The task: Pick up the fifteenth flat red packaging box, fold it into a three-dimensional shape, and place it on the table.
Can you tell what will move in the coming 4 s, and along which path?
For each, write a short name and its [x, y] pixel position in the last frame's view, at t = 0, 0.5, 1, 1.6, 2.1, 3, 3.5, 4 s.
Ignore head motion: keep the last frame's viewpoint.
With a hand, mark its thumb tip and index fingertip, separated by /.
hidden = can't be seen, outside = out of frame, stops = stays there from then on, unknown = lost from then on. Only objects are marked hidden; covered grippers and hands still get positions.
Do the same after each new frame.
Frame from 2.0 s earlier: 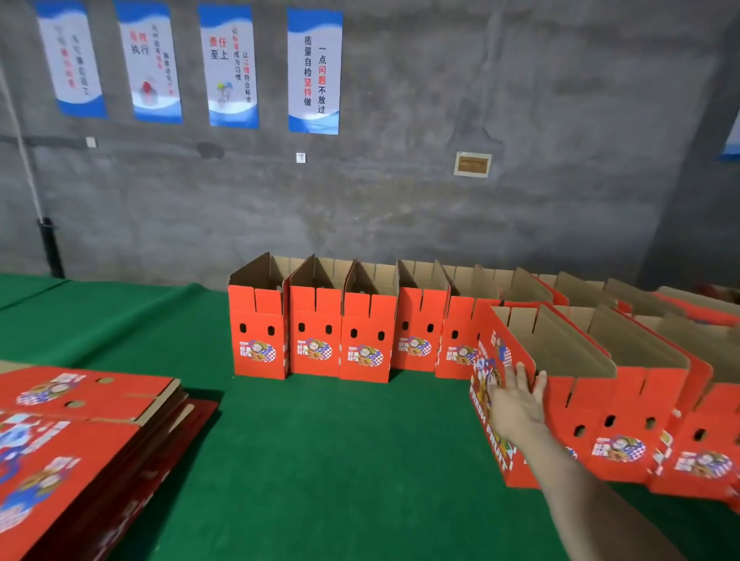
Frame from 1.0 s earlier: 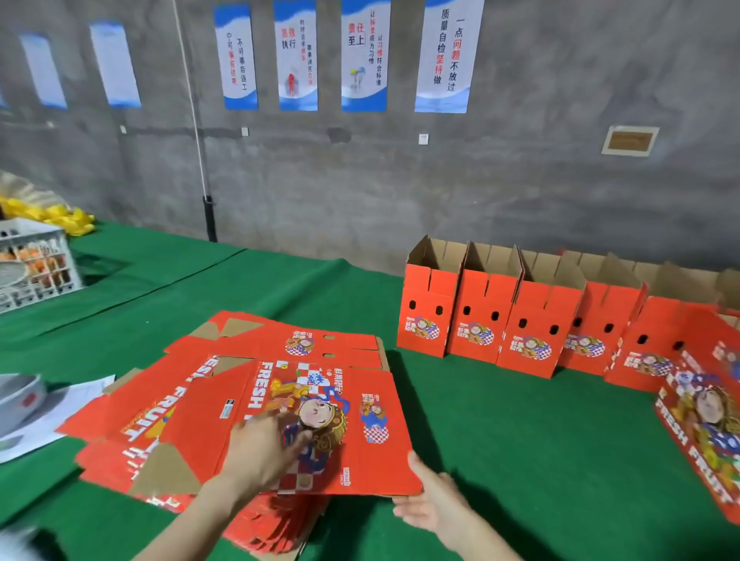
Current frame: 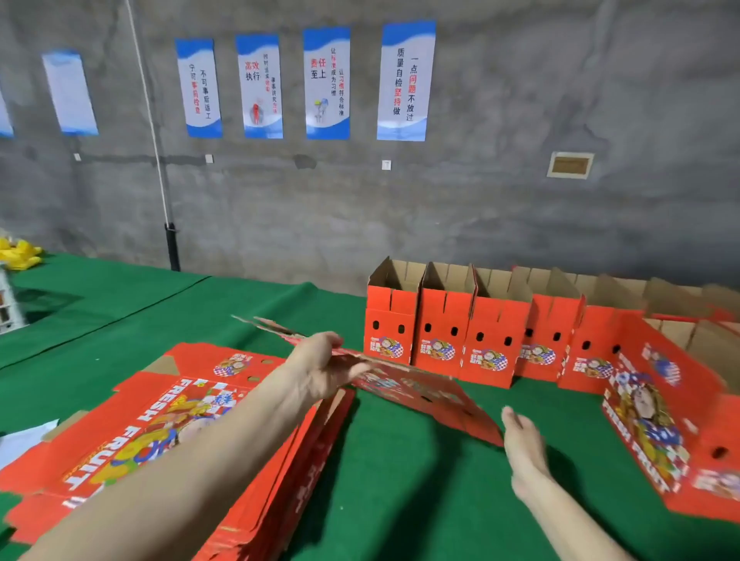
red fruit packaging box: [387, 382] [484, 405] [522, 402] [508, 408] [527, 434] [544, 425] [540, 431] [530, 452]
left hand: [343, 346]/[354, 350] [475, 331]/[483, 331] [411, 329]/[356, 305] [415, 337]/[416, 344] [432, 376]/[421, 336] [466, 374]/[466, 394] [457, 347]/[433, 378] [443, 365]/[427, 372]
right hand: [503, 412]/[509, 412] [546, 371]/[592, 334] [659, 354]/[672, 352] [630, 360]/[647, 329] [618, 349]/[627, 366] [663, 348]/[666, 367] [671, 369]/[677, 390] [645, 403]/[650, 396]

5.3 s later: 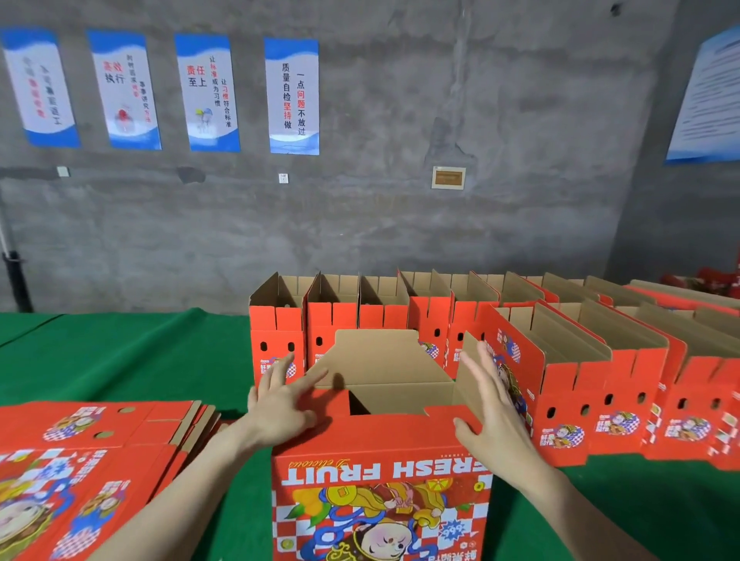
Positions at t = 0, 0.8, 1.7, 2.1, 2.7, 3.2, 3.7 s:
red fruit packaging box: [382, 463] [384, 492] [383, 497] [385, 492] [384, 497] [359, 473] [354, 483]
left hand: [315, 418]/[323, 367] [311, 421]/[317, 386] [348, 417]/[326, 385] [354, 428]/[329, 387] [349, 415]/[323, 383] [284, 387]/[274, 418] [266, 413]/[252, 422]
right hand: [453, 418]/[456, 351] [473, 368]/[451, 391] [414, 418]/[412, 377] [422, 414]/[412, 377] [436, 381]/[436, 361] [442, 440]/[438, 460] [460, 474]/[446, 432]

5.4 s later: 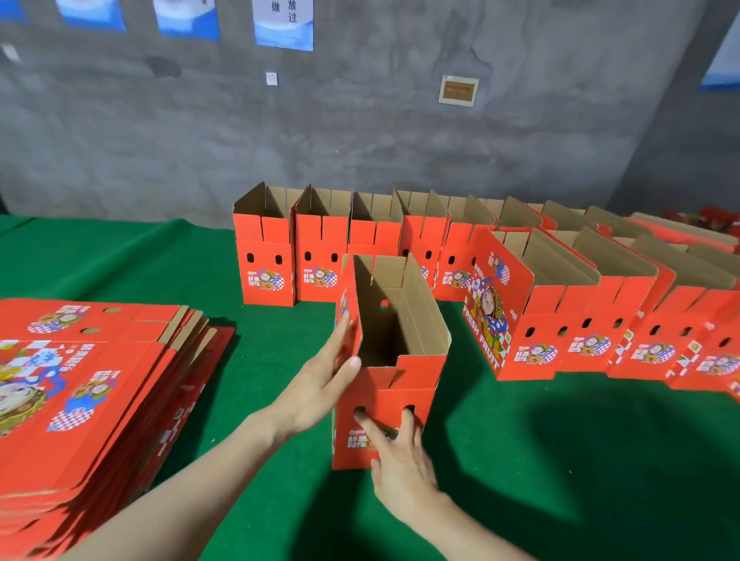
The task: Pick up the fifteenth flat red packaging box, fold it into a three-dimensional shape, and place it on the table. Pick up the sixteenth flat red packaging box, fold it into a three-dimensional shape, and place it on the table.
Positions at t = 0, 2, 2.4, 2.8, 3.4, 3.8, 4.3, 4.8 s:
red fruit packaging box: [387, 364] [492, 296] [464, 290] stops
red fruit packaging box: [64, 387] [64, 387] outside [13, 410] [102, 406] [186, 308] [274, 270] [308, 329]
left hand: [362, 356]/[354, 312] [341, 505]/[340, 475] [190, 396]/[176, 376] [113, 445]/[102, 420] [90, 446]/[54, 428] [175, 413]/[180, 400] [252, 317]/[248, 317] [213, 347]/[225, 342]
right hand: [375, 457]/[355, 410] [466, 315]/[465, 278] [317, 359]/[310, 349] [194, 462]/[212, 446] [250, 391]/[253, 366] [341, 294]/[341, 272] [407, 287]/[404, 263] [444, 302]/[450, 282]

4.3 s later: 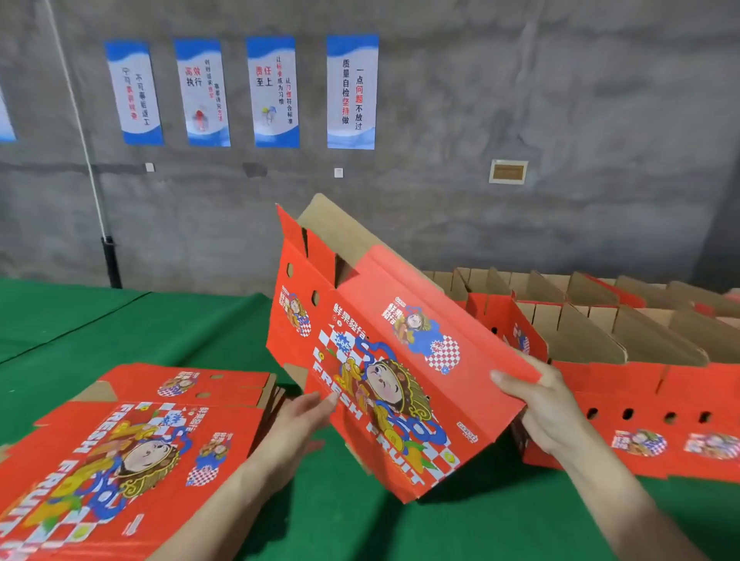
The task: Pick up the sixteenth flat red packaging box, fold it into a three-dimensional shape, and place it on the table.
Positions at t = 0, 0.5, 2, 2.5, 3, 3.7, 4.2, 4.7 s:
red fruit packaging box: [387, 364] [401, 416] [438, 386] [407, 409] [409, 422] [434, 428] [439, 425] [435, 453]
left hand: [343, 397]/[335, 396] [306, 425]/[316, 420] [453, 368]/[414, 326] [362, 339]/[373, 336] [338, 334]/[346, 328] [357, 337]/[350, 373] [349, 326]/[340, 364] [354, 373]/[347, 378]
right hand: [490, 376]/[486, 352] [525, 390]/[528, 369] [528, 356]/[526, 356] [436, 353]/[442, 321] [485, 339]/[489, 345] [528, 314]/[530, 337] [542, 344]/[547, 364] [515, 378]/[538, 409]

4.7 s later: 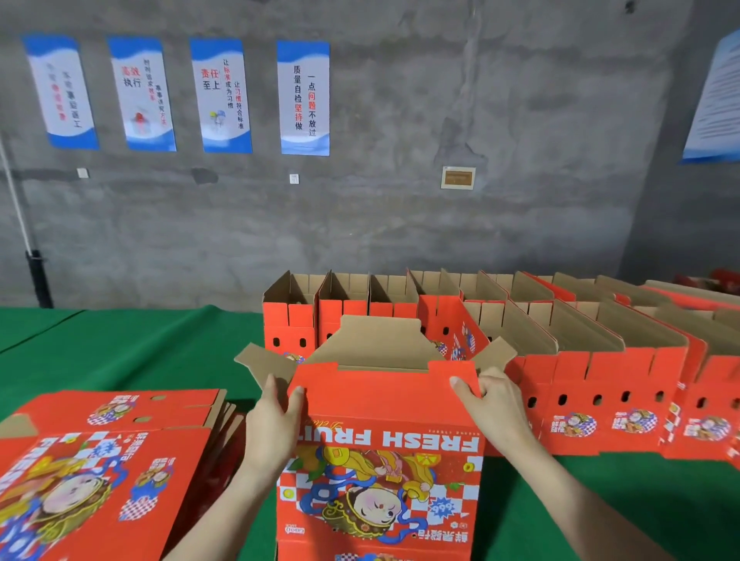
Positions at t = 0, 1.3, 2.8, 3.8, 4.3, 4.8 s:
red fruit packaging box: [379, 457] [384, 478] [384, 462] [383, 464] [382, 470] [382, 473]
left hand: [297, 384]/[291, 389] [327, 413]/[333, 394] [329, 424]/[329, 374] [346, 417]/[327, 412] [347, 425]/[327, 402] [343, 437]/[327, 388]
right hand: [455, 376]/[474, 404] [466, 427]/[451, 379] [447, 375]/[453, 351] [447, 368]/[429, 403] [419, 407]/[413, 389] [410, 433]/[418, 387]

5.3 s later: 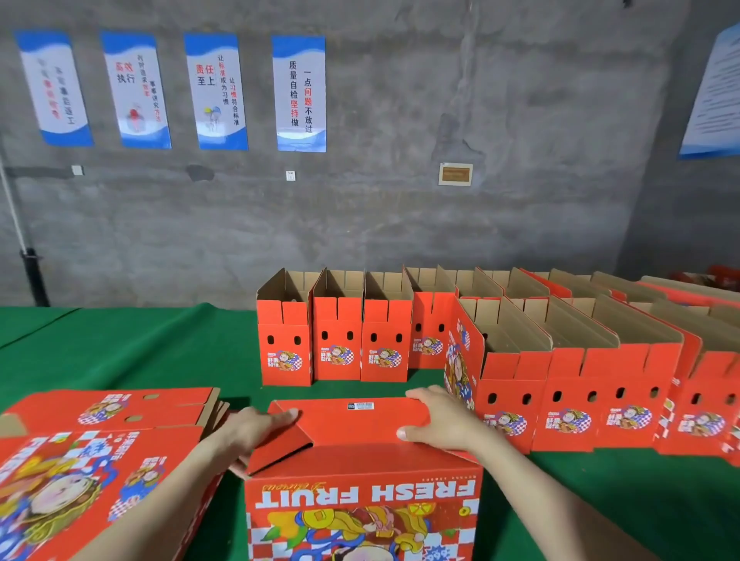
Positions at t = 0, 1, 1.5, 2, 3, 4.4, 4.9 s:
red fruit packaging box: [364, 486] [350, 445] [358, 417] [400, 436] [420, 445] [437, 380] [445, 373]
left hand: [297, 408]/[279, 432] [260, 390]/[269, 400] [285, 432]/[284, 415] [369, 398]/[356, 396] [366, 406]/[371, 386] [174, 511]/[156, 477] [163, 522]/[157, 466]
right hand: [395, 426]/[404, 387] [448, 413]/[437, 413] [431, 445]/[450, 367] [408, 510]/[426, 453] [431, 537]/[408, 476] [450, 445]/[426, 385] [460, 439]/[432, 379]

